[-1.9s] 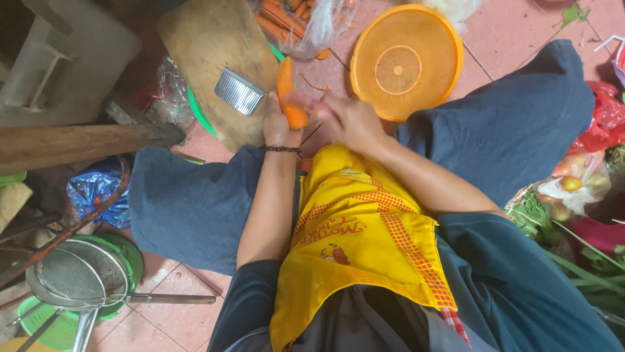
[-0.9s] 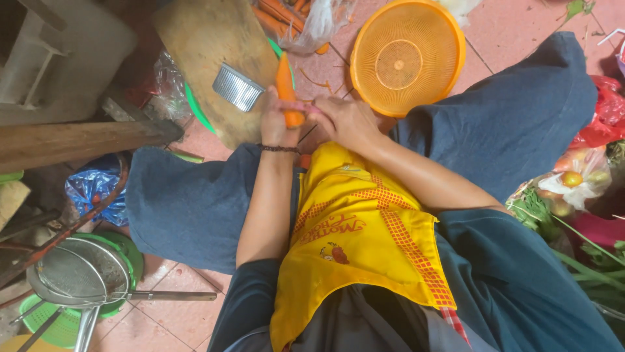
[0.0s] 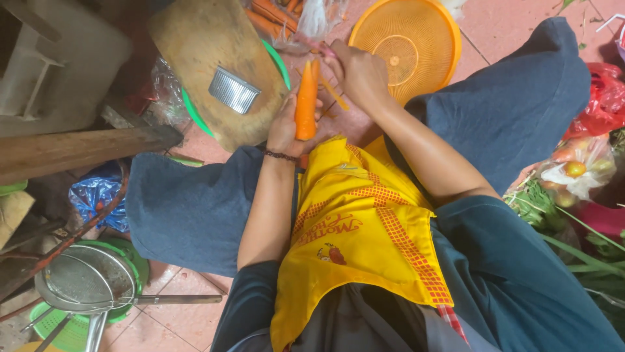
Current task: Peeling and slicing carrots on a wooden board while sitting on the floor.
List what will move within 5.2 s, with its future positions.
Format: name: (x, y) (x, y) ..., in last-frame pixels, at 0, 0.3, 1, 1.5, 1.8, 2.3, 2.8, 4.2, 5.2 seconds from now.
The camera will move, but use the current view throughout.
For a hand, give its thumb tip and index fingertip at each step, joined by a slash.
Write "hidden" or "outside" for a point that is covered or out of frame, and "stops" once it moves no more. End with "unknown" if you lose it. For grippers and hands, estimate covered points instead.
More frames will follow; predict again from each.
forked carrot: (307, 102) (279, 91) (278, 88) (303, 100) (272, 90) (285, 96) (301, 101) (301, 106) (274, 91)
pink vegetable peeler: (317, 47) (295, 119) (296, 115) (318, 39) (291, 121) (312, 74) (316, 44) (308, 55) (293, 119)
left hand: (289, 91)/(306, 79) (261, 88)/(281, 75) (263, 86)/(277, 71) (290, 94)/(306, 85) (251, 89)/(273, 75) (273, 88)/(291, 78) (287, 95)/(303, 88) (290, 97)/(302, 85) (255, 88)/(274, 79)
right hand: (325, 58)/(335, 53) (305, 126)/(313, 118) (309, 122)/(316, 114) (325, 56)/(334, 53) (302, 132)/(310, 122) (326, 83)/(328, 75) (323, 56)/(335, 54) (318, 67)/(328, 62) (307, 127)/(312, 118)

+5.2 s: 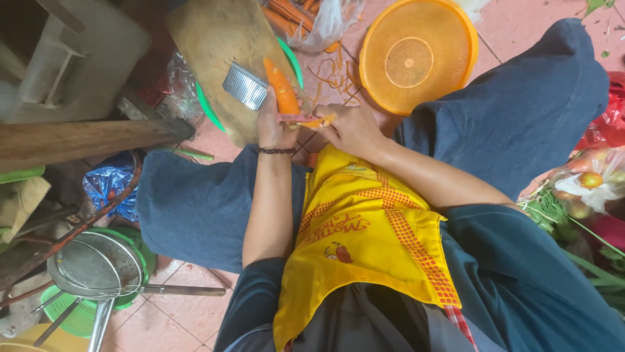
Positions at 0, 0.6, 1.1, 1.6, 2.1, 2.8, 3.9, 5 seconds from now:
forked carrot: (283, 92) (293, 98) (297, 107) (305, 112) (295, 111) (290, 103) (300, 115) (291, 110)
pink vegetable peeler: (302, 119) (310, 122) (312, 114) (318, 97) (329, 67) (307, 121) (318, 59) (333, 58)
left hand: (265, 89)/(284, 80) (279, 92)/(282, 73) (288, 98)/(289, 75) (294, 105)/(299, 80) (278, 101)/(296, 84) (276, 100)/(282, 80) (286, 107)/(298, 87) (279, 100)/(297, 93)
right hand: (315, 128)/(321, 118) (320, 130)/(327, 123) (325, 115)/(330, 109) (325, 106)/(334, 102) (340, 84)/(346, 75) (319, 130)/(323, 122) (327, 72)/(334, 70) (336, 72)/(342, 72)

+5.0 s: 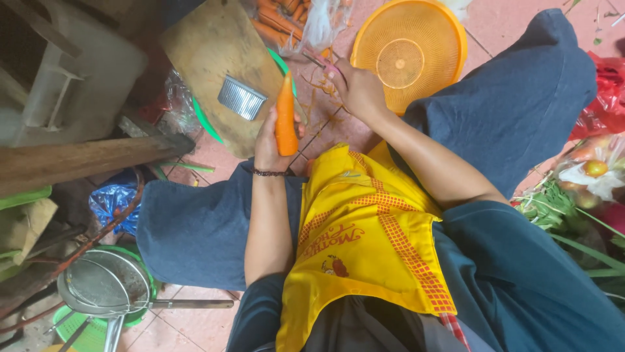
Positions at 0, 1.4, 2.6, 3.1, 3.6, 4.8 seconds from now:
forked carrot: (286, 116) hidden (420, 58) stops
pink vegetable peeler: (322, 64) (343, 132) (289, 10) outside (297, 19) (295, 141)
left hand: (272, 108)/(290, 100) (259, 103)/(260, 88) (251, 105)/(252, 91) (246, 94)/(245, 82) (249, 98)/(251, 86) (264, 115)/(276, 109)
right hand: (327, 77)/(333, 76) (355, 141)/(347, 133) (298, 20)/(305, 15) (279, 3)/outside (297, 36)/(295, 11) (309, 151)/(309, 141)

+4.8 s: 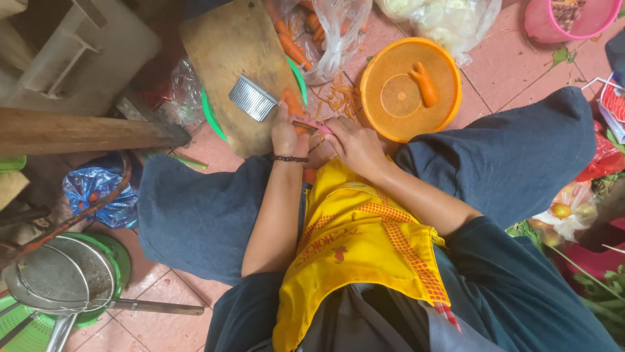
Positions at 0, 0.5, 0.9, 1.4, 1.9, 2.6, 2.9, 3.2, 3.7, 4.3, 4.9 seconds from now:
pink vegetable peeler: (313, 125) (333, 121) (342, 92) (336, 91) (331, 92) (314, 137) (330, 91) (311, 141) (315, 142) (318, 134) (326, 110)
short curved carrot: (294, 110) (306, 116) (321, 126) (314, 126) (311, 128) (294, 124) (308, 127) (292, 118) (298, 121) (305, 122) (313, 126)
left hand: (281, 101)/(293, 98) (296, 107)/(318, 103) (309, 117)/(325, 117) (300, 115)/(318, 113) (298, 118)/(313, 113) (281, 117)/(293, 109) (293, 116)/(308, 106) (276, 114)/(291, 110) (286, 116)/(293, 103) (290, 116)/(297, 101) (302, 118)/(312, 113)
right hand: (325, 137)/(327, 128) (340, 130)/(341, 123) (350, 108)/(354, 100) (344, 107)/(345, 100) (340, 108)/(342, 101) (325, 145)/(330, 138) (335, 111)/(338, 104) (322, 149)/(329, 142) (330, 151)/(334, 142) (329, 145)/(331, 135) (338, 123)/(338, 113)

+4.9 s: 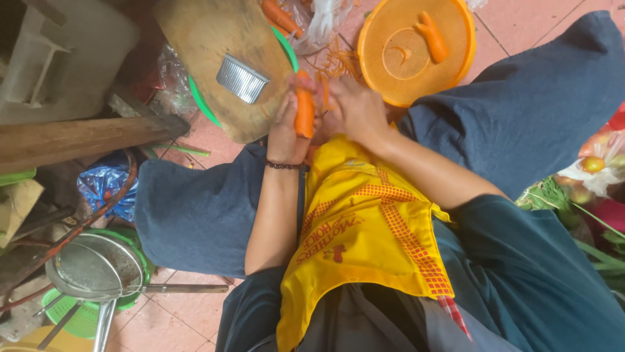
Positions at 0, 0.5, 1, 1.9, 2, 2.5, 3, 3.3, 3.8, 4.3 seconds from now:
pink vegetable peeler: (312, 86) (311, 88) (306, 97) (300, 129) (306, 100) (313, 87) (327, 83) (333, 84) (411, 27) (412, 38)
short curved carrot: (305, 105) (306, 108) (300, 106) (287, 106) (297, 109) (299, 116) (311, 106) (314, 108) (403, 18) (412, 39)
left hand: (290, 97)/(301, 90) (293, 99)/(303, 96) (281, 99)/(300, 104) (269, 103)/(277, 89) (283, 101)/(287, 80) (288, 103)/(298, 87) (310, 108)/(306, 94) (313, 108)/(305, 100) (310, 107)/(306, 89) (308, 102)/(304, 88)
right hand: (327, 99)/(326, 88) (328, 103)/(327, 92) (325, 110)/(327, 103) (312, 133)/(314, 122) (315, 112)/(319, 102) (318, 98)/(326, 92) (333, 92)/(341, 89) (324, 99)/(327, 100) (399, 42)/(400, 48) (399, 49)/(399, 48)

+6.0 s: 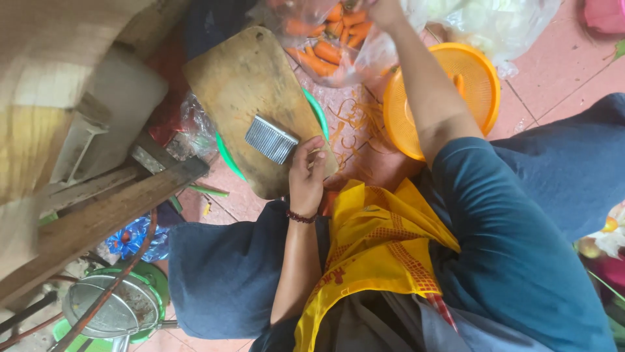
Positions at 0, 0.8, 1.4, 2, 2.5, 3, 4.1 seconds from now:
pink vegetable peeler: hidden (363, 117) (360, 157) (374, 162) (361, 174) (331, 212) (341, 196)
thick tapered carrot: hidden (343, 94) (323, 171) (343, 189) (319, 176) (307, 180) (312, 185)
clear plastic bag of carrots: (337, 37) (348, 50) stops
left hand: (324, 154)/(321, 141) (321, 164)/(318, 150) (328, 187)/(317, 163) (357, 201)/(335, 177) (304, 170)/(318, 157) (295, 172)/(309, 174) (303, 182)/(319, 172)
right hand: (354, 12)/(351, 6) (349, 109)/(353, 102) (343, 171)/(347, 158) (355, 168)/(350, 175) (361, 186)/(366, 169) (343, 223)/(337, 210) (358, 206)/(354, 198)

